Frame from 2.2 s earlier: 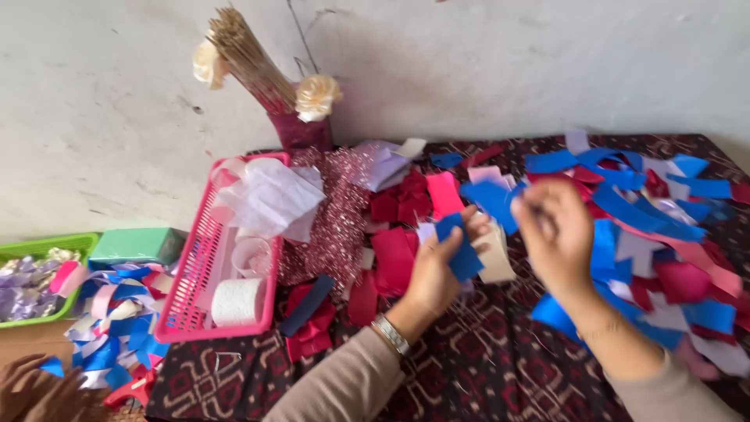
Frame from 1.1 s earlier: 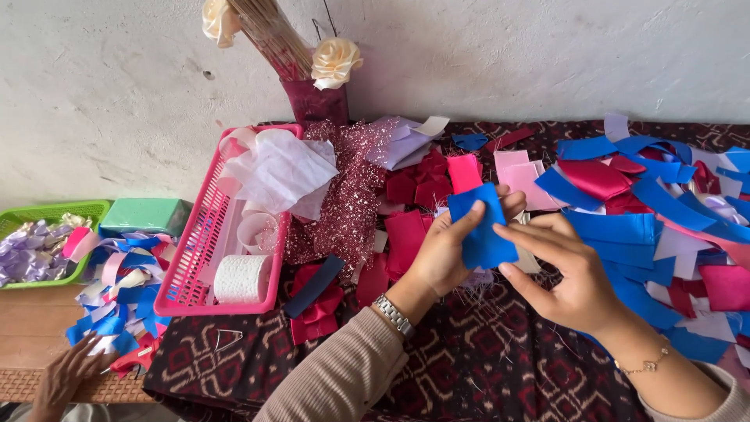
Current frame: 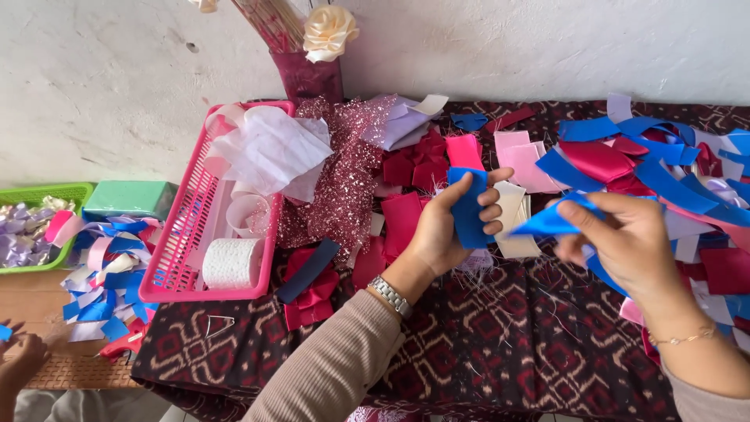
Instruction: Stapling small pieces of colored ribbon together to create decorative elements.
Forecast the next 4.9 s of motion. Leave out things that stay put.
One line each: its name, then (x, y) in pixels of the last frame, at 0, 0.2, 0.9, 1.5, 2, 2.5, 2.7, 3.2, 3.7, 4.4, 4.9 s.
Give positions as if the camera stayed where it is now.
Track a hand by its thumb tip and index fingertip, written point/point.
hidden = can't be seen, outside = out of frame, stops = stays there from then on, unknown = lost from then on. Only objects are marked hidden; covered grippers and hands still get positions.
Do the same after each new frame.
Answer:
stack of blue ribbon pieces: (471, 209) (475, 214) (496, 223) (483, 214) (483, 213) (486, 213) (493, 215) (501, 224) (497, 244) (493, 239) (482, 228)
blue ribbon piece: (555, 219) (549, 206) (511, 211) hidden hidden hidden hidden hidden hidden hidden hidden
blue ribbon piece: hidden hidden hidden (591, 210) (593, 212) (560, 214) (511, 228) hidden hidden hidden hidden
left hand: (472, 175)/(510, 172) (474, 180)/(513, 173) (481, 178)/(525, 202) (492, 185)/(526, 186) (486, 190)/(526, 190) (487, 185)/(529, 188) (494, 189)/(532, 185) (506, 194)/(538, 192) (527, 218)/(520, 235) (519, 220)/(529, 228) (495, 200)/(516, 212)
right hand: (563, 210)/(568, 234) (565, 215)/(568, 202) (512, 236)/(505, 220) (576, 211)/(580, 187) (605, 195)/(599, 190) (569, 201)/(573, 193) (521, 226)/(512, 208) (513, 217)/(536, 170) (479, 292)/(510, 194) (476, 284)/(504, 192) (564, 190)/(569, 160)

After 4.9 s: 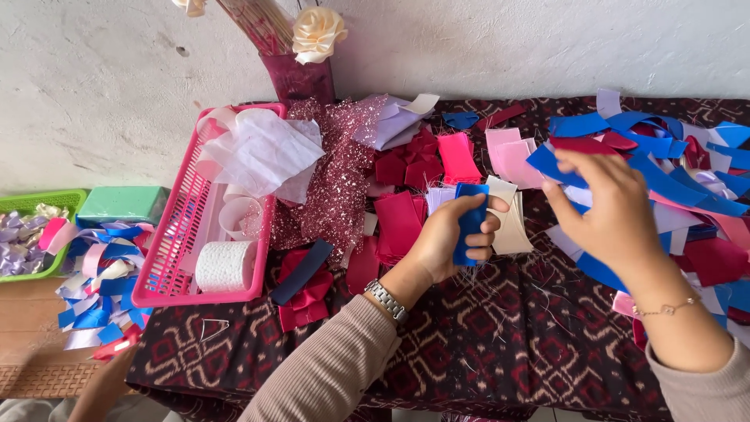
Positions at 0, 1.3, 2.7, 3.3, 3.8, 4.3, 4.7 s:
stack of blue ribbon pieces: (470, 225) (486, 219) (471, 215) (469, 214) (470, 214) (476, 215) (479, 216)
blue ribbon piece: hidden hidden (580, 229) (580, 229) (579, 229) (572, 202) (535, 211)
left hand: (482, 197)/(504, 209) (489, 195)/(512, 191) (477, 187)/(507, 183) (476, 186)/(505, 181) (476, 186)/(505, 181) (480, 188)/(511, 183) (485, 190)/(512, 184)
right hand: (549, 185)/(554, 155) (510, 215)/(517, 192) (589, 212)/(586, 209) (572, 212)/(581, 200) (569, 217)/(573, 198) (564, 187)/(578, 189) (545, 215)/(537, 206)

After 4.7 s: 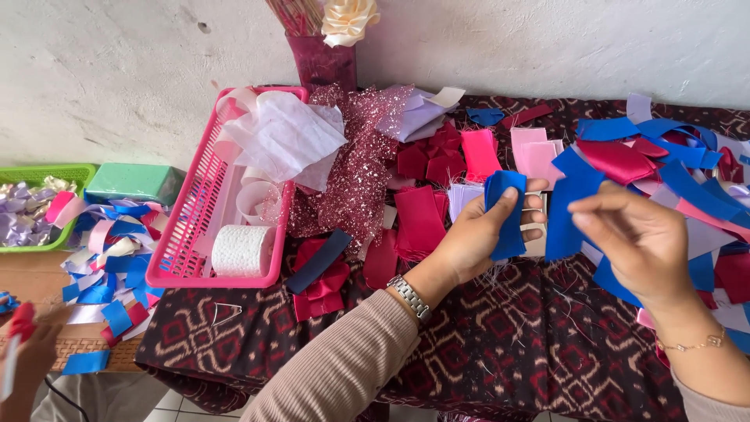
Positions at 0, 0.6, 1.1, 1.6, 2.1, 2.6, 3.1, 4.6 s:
blue ribbon piece: hidden hidden (590, 228) (604, 236) (619, 202) (549, 227) hidden hidden
left hand: (515, 189)/(544, 185) (520, 184)/(549, 183) (506, 181)/(513, 196) (504, 181)/(538, 186) (507, 182)/(542, 187) (542, 212)/(556, 207) (517, 192)/(544, 203) (511, 194)/(536, 210)
right hand: (579, 220)/(571, 209) (517, 248)/(515, 212) (595, 187)/(596, 162) (592, 230)/(597, 208) (605, 190)/(600, 177) (549, 218)/(550, 231) (574, 205)/(572, 201) (712, 217)/(745, 154)

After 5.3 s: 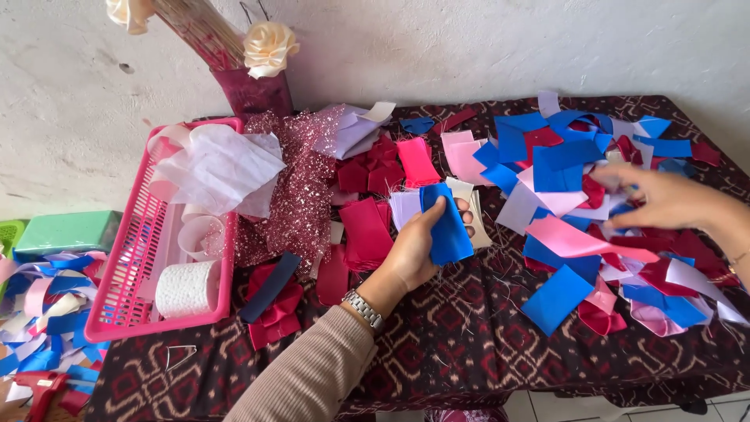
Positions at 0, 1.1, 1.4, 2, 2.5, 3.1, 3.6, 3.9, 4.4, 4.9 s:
stack of blue ribbon pieces: (445, 224) (446, 226) (446, 225) (446, 226) (446, 229) (444, 231) (446, 232) (446, 233) (452, 238) (450, 240)
bunch of mixed ribbon scraps: (568, 170) (568, 170) (568, 170) (568, 170) (617, 150) (525, 157) (621, 160) (603, 217) stops
left hand: (445, 196)/(466, 207) (446, 198)/(469, 207) (445, 198)/(467, 209) (445, 197)/(468, 210) (447, 200)/(468, 213) (445, 206)/(468, 215) (447, 204)/(466, 216) (447, 204)/(467, 216) (451, 208)/(473, 223) (450, 211)/(471, 225)
right hand: (609, 230)/(592, 174) (691, 89)/(673, 76) unknown

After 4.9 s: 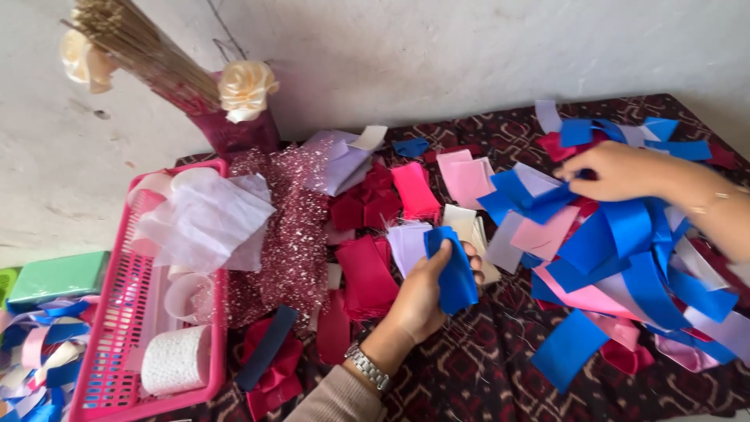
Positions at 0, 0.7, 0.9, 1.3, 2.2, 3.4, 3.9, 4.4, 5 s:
stack of blue ribbon pieces: (451, 270) (443, 268) (446, 268) (445, 269) (446, 268) (446, 267) (450, 267) (442, 258) (462, 281)
blue ribbon piece: (570, 349) (570, 349) (570, 349) (570, 349) (570, 349) (570, 349) (583, 274) (576, 292) (490, 304)
bunch of mixed ribbon scraps: (609, 240) (604, 232) (593, 220) (653, 152) (600, 210) stops
left hand: (448, 239)/(472, 252) (443, 240)/(466, 250) (446, 238)/(468, 252) (445, 239)/(468, 252) (447, 239)/(469, 252) (445, 237)/(468, 250) (446, 237)/(474, 245) (448, 231)/(465, 220) (436, 219)/(493, 240)
right hand: (565, 188)/(550, 174) (603, 256)/(551, 201) (602, 223)/(574, 184) (669, 163)/(679, 124) (693, 246)/(688, 174) (575, 349)/(539, 251) (577, 254)/(564, 219) (549, 295)/(525, 271) (487, 273)/(490, 271)

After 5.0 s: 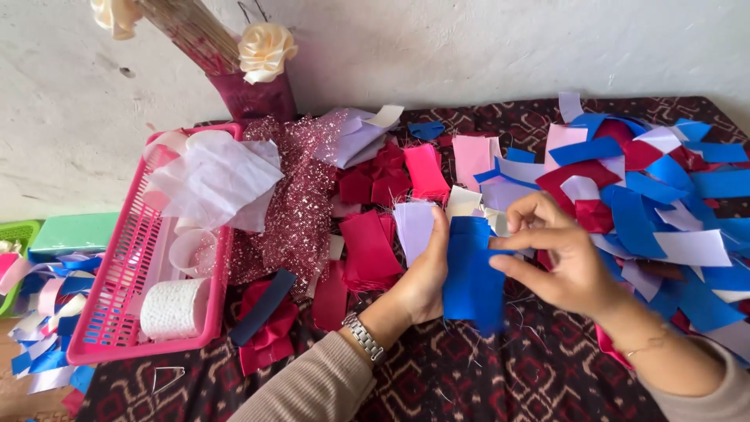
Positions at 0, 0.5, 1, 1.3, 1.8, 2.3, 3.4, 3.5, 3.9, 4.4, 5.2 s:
stack of blue ribbon pieces: (465, 268) (460, 265) (459, 263) (447, 254) (448, 256) (450, 256) stops
cream ribbon loop: (498, 222) (498, 223) (498, 224) (498, 224) (581, 155) (600, 178) stops
blue ribbon piece: hidden hidden hidden hidden (516, 232) (527, 216) hidden hidden hidden hidden hidden
blue ribbon piece: hidden hidden hidden (500, 177) (500, 177) (500, 177) (500, 177) (500, 177) (510, 183) (518, 177) (519, 229)
left hand: (445, 203)/(502, 232) (446, 206)/(494, 239) (467, 222)/(489, 254) (452, 217)/(478, 232) (454, 219)/(477, 235) (458, 220)/(479, 237) (467, 225)/(492, 231) (469, 226)/(493, 232) (465, 225)/(492, 234) (466, 229)/(493, 235) (462, 224)/(490, 229)
right hand: (491, 262)/(495, 260) (456, 316)/(492, 196) (455, 316)/(484, 204) (514, 239)/(509, 216) (580, 169)/(578, 161) (534, 221)/(529, 212) (520, 199)/(508, 161) (515, 202)/(503, 154) (541, 188)/(530, 178) (525, 182)/(517, 162) (522, 218)/(541, 231)

